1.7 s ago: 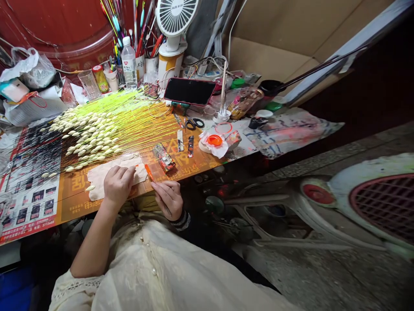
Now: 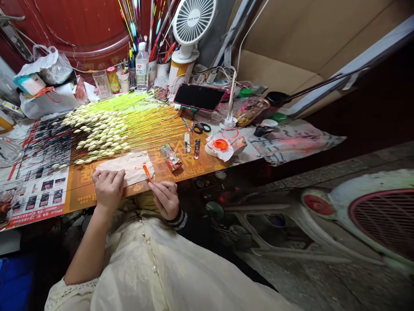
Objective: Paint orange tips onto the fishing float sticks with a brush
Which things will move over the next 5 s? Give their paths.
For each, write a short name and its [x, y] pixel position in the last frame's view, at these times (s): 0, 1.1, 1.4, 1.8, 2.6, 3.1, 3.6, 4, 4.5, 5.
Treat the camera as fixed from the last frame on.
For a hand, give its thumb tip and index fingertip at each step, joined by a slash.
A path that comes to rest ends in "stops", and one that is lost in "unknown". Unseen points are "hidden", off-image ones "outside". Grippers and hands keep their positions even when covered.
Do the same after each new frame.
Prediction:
orange-tipped paintbrush: [149, 178] [142, 181] [142, 182] [143, 181] [135, 185] [134, 185] [132, 190] [128, 188] stops
left hand: [123, 176]/[126, 171] [123, 176]/[126, 172] [123, 176]/[126, 172] [123, 176]/[126, 172] [122, 178]/[123, 174] [122, 178]/[124, 174] [114, 180]/[116, 176] [113, 182]/[116, 176] [113, 181]/[116, 176] [107, 183]/[110, 177]
right hand: [155, 194]/[150, 184] [148, 198]/[144, 188] [147, 196]/[142, 187] [149, 197]/[144, 187] [141, 200]/[135, 191] [141, 200]/[135, 190] [140, 204]/[133, 195] [135, 203]/[127, 194] [135, 203]/[126, 194] [134, 205]/[127, 197]

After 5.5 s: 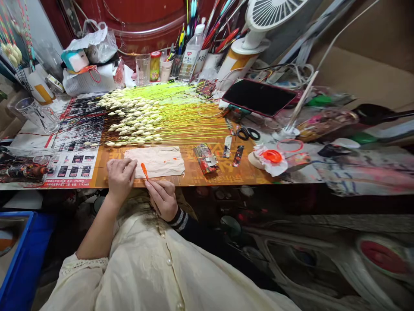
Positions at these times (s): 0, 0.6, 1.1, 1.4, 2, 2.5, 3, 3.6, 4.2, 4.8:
orange-tipped paintbrush: [147, 178] [149, 177] [143, 179] [141, 179] [140, 179] [140, 179] [140, 178] [141, 179] [142, 181] [144, 198]
left hand: [134, 167]/[137, 162] [135, 167]/[137, 160] [131, 168]/[133, 160] [132, 169]/[133, 160] [131, 169]/[133, 161] [131, 170]/[133, 160] [131, 169]/[133, 160] [131, 169]/[132, 160] [130, 168]/[132, 160] [55, 181]/[59, 166]
right hand: [152, 192]/[146, 182] [153, 192]/[148, 182] [149, 195]/[143, 185] [147, 194]/[140, 185] [146, 193]/[139, 183] [146, 193]/[139, 183] [146, 193]/[139, 183] [146, 193]/[140, 184] [149, 196]/[142, 187] [148, 205]/[140, 206]

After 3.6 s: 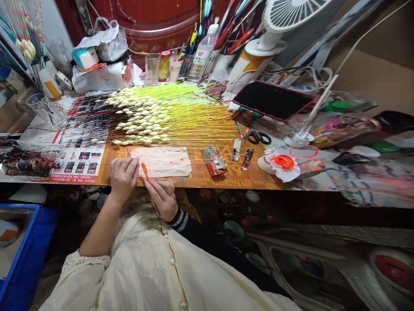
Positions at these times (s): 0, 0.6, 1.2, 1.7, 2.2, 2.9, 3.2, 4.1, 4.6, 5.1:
orange-tipped paintbrush: [147, 177] [149, 180] [150, 196] [144, 197] [143, 190] [97, 176] [64, 160] stops
left hand: [138, 167]/[139, 158] [137, 166]/[139, 158] [65, 175]/[69, 160] outside outside [24, 169]/[21, 174] [14, 174]/[9, 175] [56, 176]/[58, 171] [53, 173]/[56, 167] [41, 168]/[42, 162]
right hand: [152, 192]/[146, 183] [154, 195]/[149, 186] [153, 204]/[147, 204] [149, 203]/[139, 203] [146, 202]/[139, 198] [102, 192]/[87, 185] [65, 178]/[56, 171] [59, 174]/[57, 172] [56, 173]/[55, 171] [59, 174]/[55, 171]

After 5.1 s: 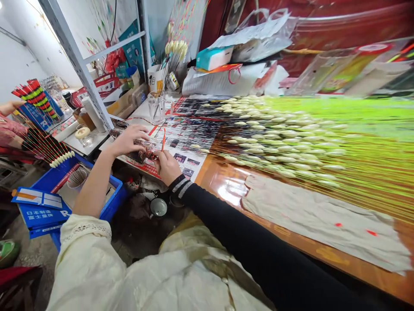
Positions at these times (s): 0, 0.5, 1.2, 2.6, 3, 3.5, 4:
orange-tipped paintbrush: [163, 144] [170, 147] [295, 201] [331, 223] [330, 223] [333, 223] [336, 225]
left hand: [144, 147]/[145, 142] [116, 141]/[113, 141] [115, 141]/[113, 141] [113, 145]/[113, 145] [113, 135]/[114, 138] [109, 141]/[108, 145] [112, 134]/[112, 136]
right hand: [155, 159]/[152, 154] [159, 163]/[157, 154] [253, 209]/[262, 194] [278, 222]/[294, 210] [279, 224]/[295, 211] [282, 225]/[301, 211] [285, 225]/[302, 212]

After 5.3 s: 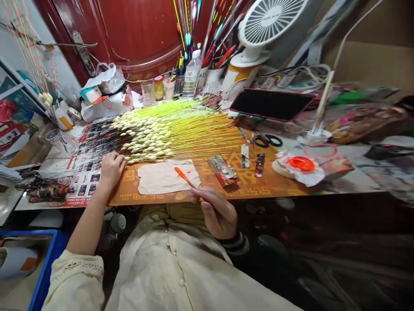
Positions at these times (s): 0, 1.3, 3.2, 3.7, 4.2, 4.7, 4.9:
orange-tipped paintbrush: [191, 185] [197, 181] [191, 184] [206, 183] [203, 182] [202, 179] [201, 177]
thin fishing float with cream body: [134, 161] [152, 186] [146, 181] [152, 181] [147, 187] [145, 187] [144, 186]
left hand: [122, 160]/[122, 159] [114, 197]/[119, 189] [91, 217]/[96, 205] [115, 184]/[120, 178] [100, 196]/[108, 187] [100, 195]/[107, 187] [94, 197]/[103, 188]
right hand: [199, 202]/[189, 191] [190, 190]/[192, 177] [182, 196]/[187, 175] [193, 196]/[200, 177] [191, 193]/[199, 172] unknown

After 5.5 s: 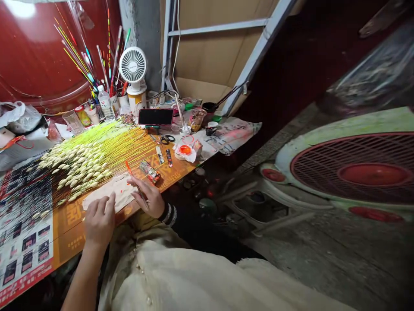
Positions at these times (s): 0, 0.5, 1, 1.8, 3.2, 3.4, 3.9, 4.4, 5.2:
orange-tipped paintbrush: [135, 179] [154, 174] [215, 158] [165, 162] [166, 158] [165, 158] [167, 156] [203, 161] [206, 146]
thin fishing float with cream body: [85, 218] [89, 212] [92, 211] stops
left hand: [113, 205]/[116, 192] [129, 187]/[130, 182] stops
right hand: [134, 194]/[131, 178] [156, 191]/[152, 176] [217, 163]/[210, 154] [152, 183]/[164, 161] [153, 176]/[164, 156] [153, 176]/[164, 156] [152, 176]/[166, 155] [200, 168]/[197, 154] [201, 142]/[196, 147]

